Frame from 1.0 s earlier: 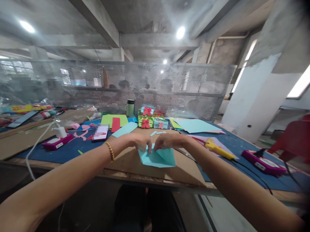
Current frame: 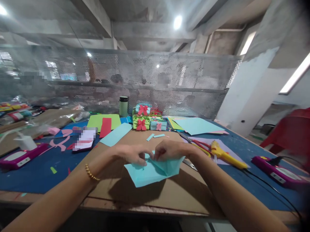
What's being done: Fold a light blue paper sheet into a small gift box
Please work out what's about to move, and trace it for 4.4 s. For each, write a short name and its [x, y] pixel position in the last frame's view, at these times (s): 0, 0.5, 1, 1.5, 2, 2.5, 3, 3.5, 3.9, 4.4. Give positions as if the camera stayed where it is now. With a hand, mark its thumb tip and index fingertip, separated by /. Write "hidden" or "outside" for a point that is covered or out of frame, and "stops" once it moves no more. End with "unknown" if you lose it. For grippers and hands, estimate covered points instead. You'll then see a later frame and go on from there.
creased light blue paper sheet: [153, 170] [153, 178] [154, 187] [154, 190] [152, 188] [154, 188] [155, 188] [155, 185] [155, 186] [153, 188]
left hand: [146, 166]/[153, 160] [151, 161]/[150, 160] [157, 167]/[153, 163] [156, 167]/[158, 168] [152, 167]/[160, 170] [152, 166]/[159, 169] [155, 166]/[159, 172] [156, 167]/[161, 172] [157, 169]/[163, 171] [160, 169]/[161, 166]
right hand: [160, 160]/[156, 161] [157, 155]/[161, 162] [168, 150]/[165, 155] [174, 175]/[177, 183] [175, 181]/[167, 182] [171, 177]/[170, 183] [170, 179]/[169, 185] [179, 181]/[174, 185] [180, 179]/[173, 181] [177, 177]/[177, 185]

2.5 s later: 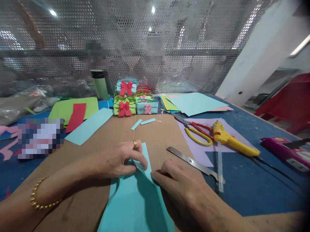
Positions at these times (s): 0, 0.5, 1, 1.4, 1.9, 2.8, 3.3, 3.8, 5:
creased light blue paper sheet: [136, 200] [136, 201] [135, 202] [134, 203] [133, 202] [137, 172] [114, 194] [132, 167] [140, 189]
left hand: [135, 167]/[144, 171] [139, 168]/[143, 174] [140, 168]/[146, 175] [142, 170]/[149, 174] [146, 169]/[147, 165] [145, 170]/[142, 156] unknown
right hand: [160, 181]/[159, 187] [158, 184]/[158, 190] [169, 195]/[162, 198] [171, 192]/[161, 192] [167, 186]/[166, 196] [160, 183]/[163, 192] [119, 169]/[136, 182] [140, 158]/[147, 161] [121, 164]/[123, 171]

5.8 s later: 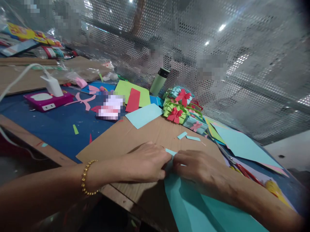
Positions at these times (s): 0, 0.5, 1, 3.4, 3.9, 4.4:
creased light blue paper sheet: [201, 205] [198, 200] [197, 202] [192, 190] [190, 181] [184, 183]
left hand: [163, 172]/[161, 170] [162, 166]/[159, 167] [158, 167]/[156, 169] [186, 171]/[175, 168] [171, 167]/[175, 171] [176, 165]/[175, 171]
right hand: [176, 169]/[183, 180] [175, 166]/[171, 171] [173, 168]/[169, 169] [194, 186]/[184, 168] [190, 182]/[187, 170] [184, 176]/[185, 158]

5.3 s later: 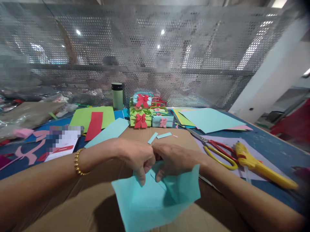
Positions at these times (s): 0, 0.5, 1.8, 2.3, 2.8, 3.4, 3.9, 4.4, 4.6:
creased light blue paper sheet: [155, 197] [160, 188] [167, 197] [166, 199] [167, 201] [168, 204] [163, 211] [163, 215] [166, 216]
left hand: [144, 187]/[143, 177] [145, 183]/[142, 165] [144, 182]/[138, 171] [143, 181]/[138, 171] [141, 180]/[141, 174] [140, 183]/[145, 176] [148, 188]/[141, 195] [145, 190]/[138, 196] [144, 190]/[140, 196]
right hand: [157, 182]/[152, 160] [156, 181]/[154, 161] [160, 179]/[158, 174] [160, 181]/[156, 175] [160, 192]/[153, 179] [162, 201]/[150, 183] [166, 191]/[150, 184] unknown

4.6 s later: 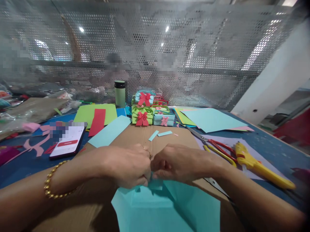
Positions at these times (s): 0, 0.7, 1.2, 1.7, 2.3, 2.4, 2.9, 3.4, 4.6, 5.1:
creased light blue paper sheet: [164, 208] [164, 215] [171, 227] [157, 215] [144, 183] [145, 182] [147, 183] [147, 181] [147, 189] [146, 193]
left hand: [144, 183]/[140, 189] [144, 191]/[148, 194] [155, 177]/[148, 172] [150, 171]/[162, 171] [141, 153]/[142, 158] [142, 153]/[142, 157] [143, 157]/[140, 158] [146, 161]/[142, 162] [143, 164]/[147, 167] [145, 168]/[147, 168]
right hand: [157, 178]/[158, 177] [155, 180]/[155, 176] [158, 174]/[157, 173] [166, 163]/[163, 164] [164, 165]/[162, 162] [166, 167]/[163, 161] [163, 167]/[163, 162] [170, 162]/[167, 163] [156, 164]/[155, 161] [157, 163]/[158, 164]

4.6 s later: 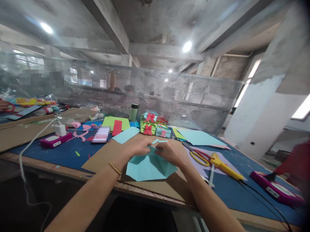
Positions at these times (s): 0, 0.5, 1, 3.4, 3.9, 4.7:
right hand: [157, 151]/[156, 151] [158, 150]/[158, 152] [159, 147]/[161, 154] [156, 153]/[158, 157] [156, 154]/[158, 156] [157, 153]/[161, 157]

